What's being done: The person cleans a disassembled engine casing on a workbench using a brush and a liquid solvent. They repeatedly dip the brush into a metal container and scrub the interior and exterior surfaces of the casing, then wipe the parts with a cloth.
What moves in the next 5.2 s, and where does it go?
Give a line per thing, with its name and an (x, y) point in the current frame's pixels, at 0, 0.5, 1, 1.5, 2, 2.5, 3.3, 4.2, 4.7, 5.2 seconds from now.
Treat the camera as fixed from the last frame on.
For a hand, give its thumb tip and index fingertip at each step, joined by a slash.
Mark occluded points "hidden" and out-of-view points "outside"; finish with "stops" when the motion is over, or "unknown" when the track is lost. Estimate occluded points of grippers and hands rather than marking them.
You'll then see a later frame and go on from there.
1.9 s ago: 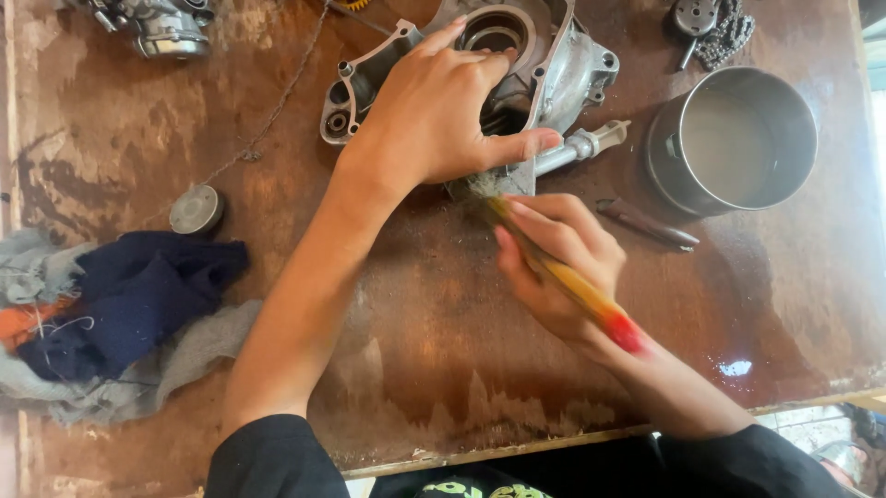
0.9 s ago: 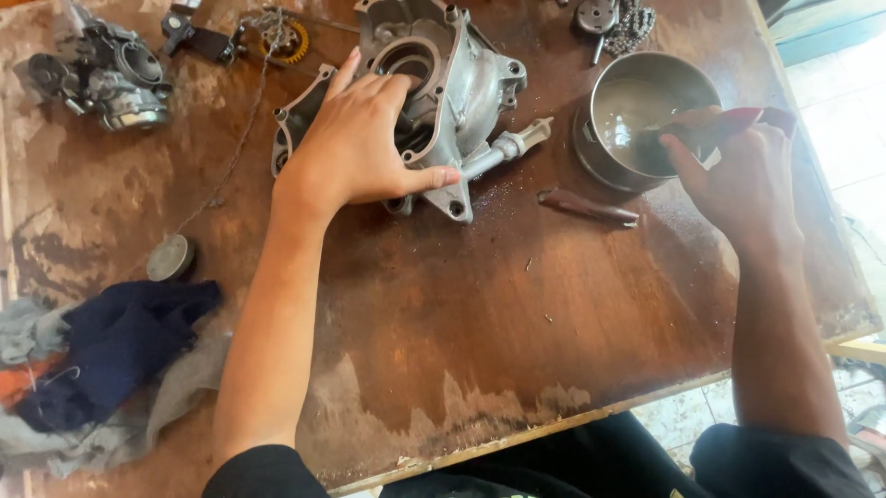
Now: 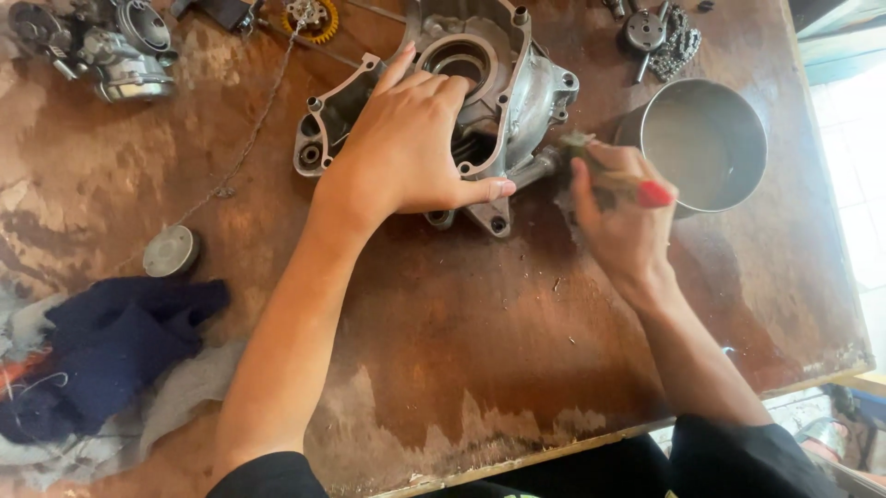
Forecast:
yellow paintbrush with red tip: (613, 174) (645, 149) (688, 148) (635, 73) (668, 49) (661, 70) (635, 79) (618, 63) (634, 31) (651, 46)
silver metal engine casing: (446, 108) (449, 99) (446, 102) (455, 93) (452, 101) (450, 103) (449, 102) (450, 103) (464, 99) (459, 99)
left hand: (509, 193)/(464, 83) (506, 186)/(463, 82) (509, 190)/(462, 81) (510, 186)/(467, 73) (506, 187)/(461, 78) (508, 183)/(453, 89) (505, 180)/(458, 64) (500, 180)/(458, 64) (505, 177)/(468, 58) (506, 176)/(468, 54)
right hand: (583, 155)/(596, 144) (609, 139)/(626, 122) (628, 139)/(646, 125) (587, 77)/(597, 55) (615, 46)/(629, 27) (607, 67)/(621, 47) (590, 70)/(604, 46) (583, 55)/(595, 43) (617, 19)/(624, 21) (624, 36)/(635, 43)

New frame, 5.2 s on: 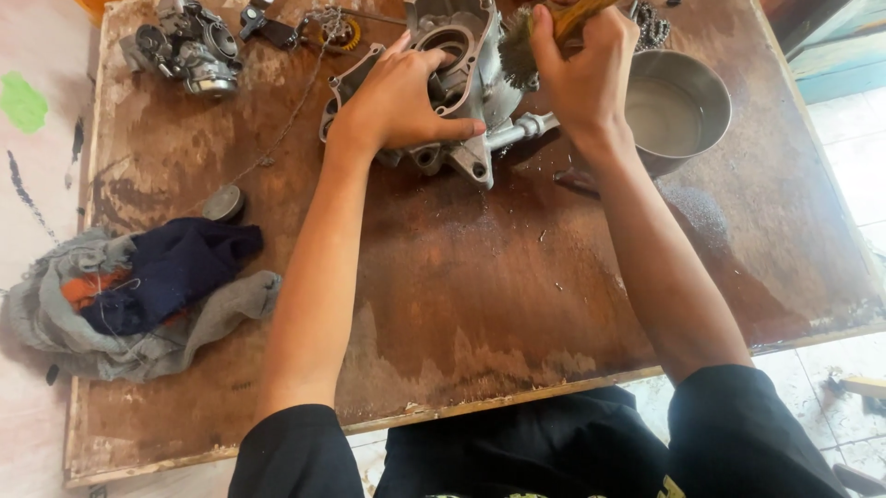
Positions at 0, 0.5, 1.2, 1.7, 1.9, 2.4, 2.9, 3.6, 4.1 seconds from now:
yellow paintbrush with red tip: (565, 18) (554, 27) (555, 48) (570, 34) (579, 26) (651, 9) (697, 75) (761, 55) (743, 82)
right hand: (542, 13)/(553, 18) (528, 29)/(533, 20) (516, 73)/(531, 53) (528, 69)/(538, 51) (534, 50)/(544, 38) (600, 18)/(619, 8) (671, 88)/(682, 89) (719, 70)/(743, 52) (720, 91)/(779, 68)

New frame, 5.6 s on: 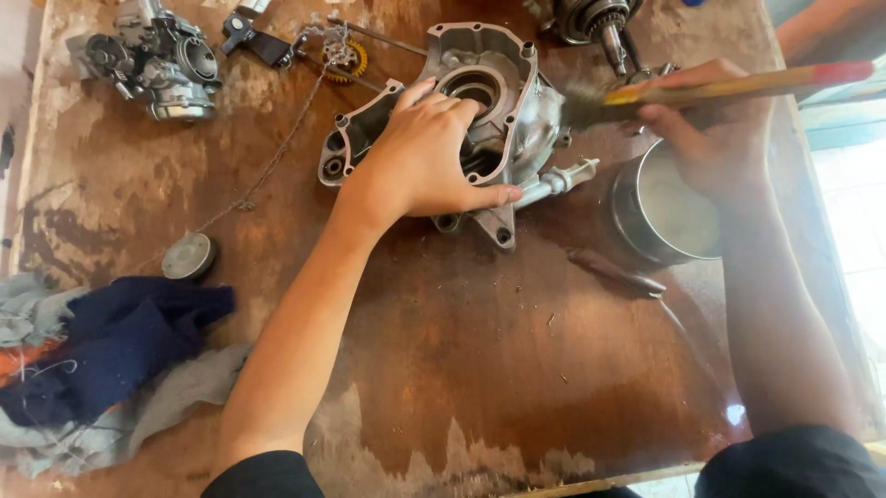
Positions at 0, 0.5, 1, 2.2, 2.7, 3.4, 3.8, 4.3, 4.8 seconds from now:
yellow paintbrush with red tip: (706, 90) (654, 106) (649, 143) (644, 154) (624, 170) (628, 161) (616, 161) (638, 134) (646, 140)
left hand: (517, 199)/(479, 112) (516, 199)/(477, 105) (516, 198)/(474, 111) (517, 195)/(474, 110) (522, 197)/(476, 113) (521, 196)/(467, 128) (523, 199)/(467, 135) (524, 198)/(468, 133) (525, 200)/(472, 129)
right hand: (646, 106)/(660, 88) (612, 120)/(616, 104) (607, 141)/(605, 105) (601, 129)/(596, 104) (577, 153)/(568, 124) (581, 143)/(573, 119) (576, 148)/(572, 126) (594, 127)/(594, 104) (596, 128)/(596, 108)

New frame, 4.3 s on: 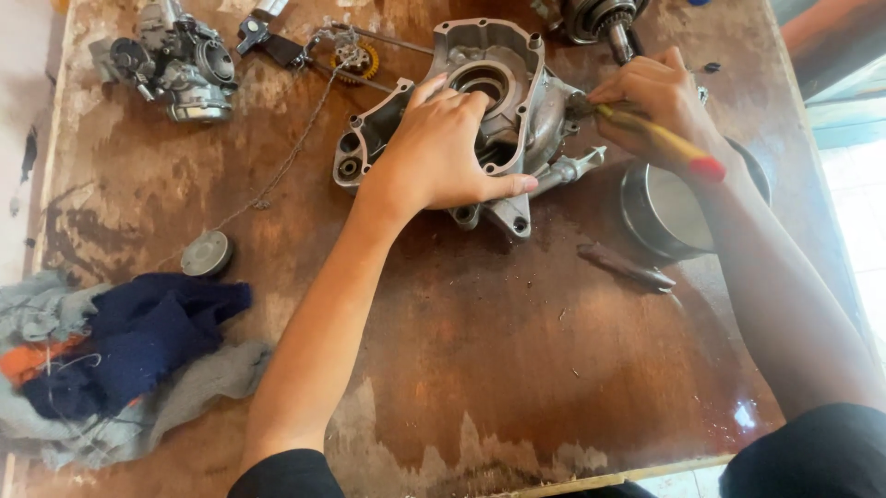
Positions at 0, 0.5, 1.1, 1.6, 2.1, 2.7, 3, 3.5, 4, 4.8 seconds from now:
yellow paintbrush with red tip: (644, 130) (651, 135) (638, 123) (629, 138) (595, 212) (571, 201) (604, 191) (583, 181) (599, 75) (608, 84)
left hand: (532, 193)/(476, 130) (533, 195)/(479, 125) (532, 193)/(477, 129) (533, 194)/(480, 115) (530, 194)/(480, 112) (528, 195)/(479, 112) (531, 196)/(478, 119) (532, 195)/(479, 110) stops
right hand: (600, 123)/(599, 100) (602, 124)/(602, 104) (607, 117)/(613, 102) (606, 119)/(618, 100) (555, 200)/(555, 181) (547, 195)/(554, 175) (547, 186)/(548, 167) (537, 177)/(545, 157) (565, 71)/(585, 55) (573, 94)/(576, 88)

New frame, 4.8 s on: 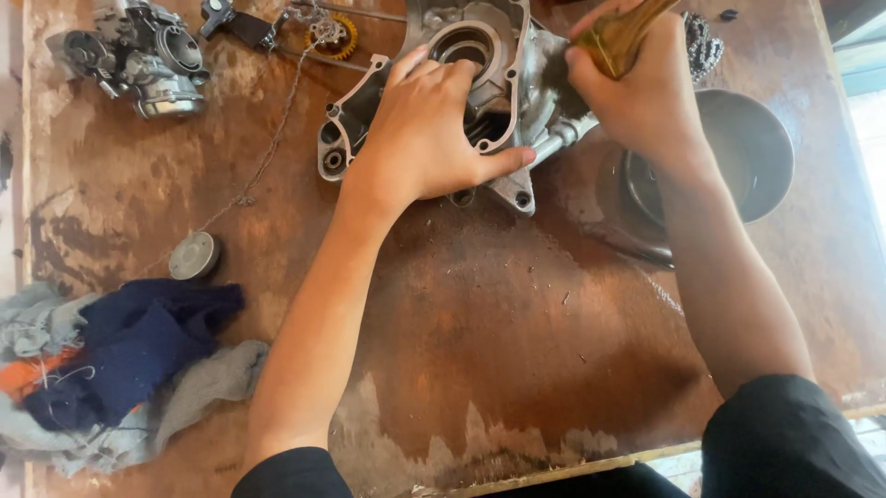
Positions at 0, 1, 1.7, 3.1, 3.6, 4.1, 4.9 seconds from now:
yellow paintbrush with red tip: (616, 37) (621, 148) (666, 143) (599, 114) (614, 99) (579, 116) (562, 123)
left hand: (533, 164)/(467, 75) (539, 156)/(464, 77) (536, 152)/(464, 76) (536, 151)/(464, 69) (535, 145)/(459, 68) stops
right hand: (577, 52)/(580, 45) (553, 156)/(554, 133) (577, 123)/(592, 107) (560, 109)/(576, 100) (544, 122)/(580, 105) (536, 122)/(574, 110) (529, 130)/(568, 113)

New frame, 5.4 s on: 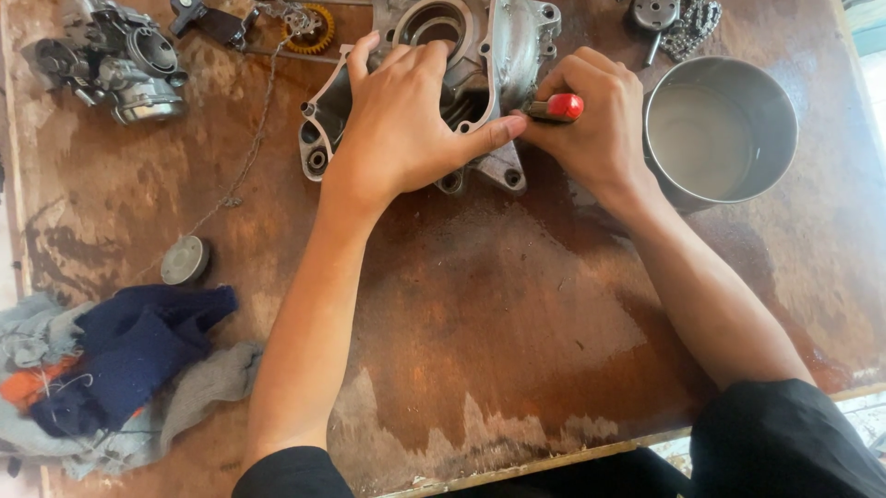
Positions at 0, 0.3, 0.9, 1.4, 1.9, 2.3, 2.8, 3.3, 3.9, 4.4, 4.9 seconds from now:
yellow paintbrush with red tip: (544, 109) (587, 76) (619, 87) (618, 89) (574, 246) (576, 165) (610, 137) (643, 120) (584, 183) (579, 145) (643, 151)
silver metal engine casing: (438, 69) (439, 70) (437, 74) (434, 80) (413, 86) (401, 102) (405, 99) (406, 91) (425, 80) (421, 84) (428, 85)
left hand: (521, 134)/(438, 59) (521, 136)/(439, 60) (519, 136)/(438, 60) (520, 134)/(439, 62) (484, 105)/(435, 47) (439, 202)/(382, 116) (423, 180)/(386, 142) (424, 176)/(395, 148) (435, 175)/(405, 148) stops
right hand: (515, 119)/(554, 100) (538, 109)/(568, 92) (549, 106)/(550, 79) (536, 130)/(539, 109) (539, 232)/(506, 202) (532, 159)/(529, 143) (545, 140)/(549, 124) (543, 104)/(552, 95) (508, 159)/(500, 130) (538, 101)/(543, 90) (525, 127)/(533, 101)

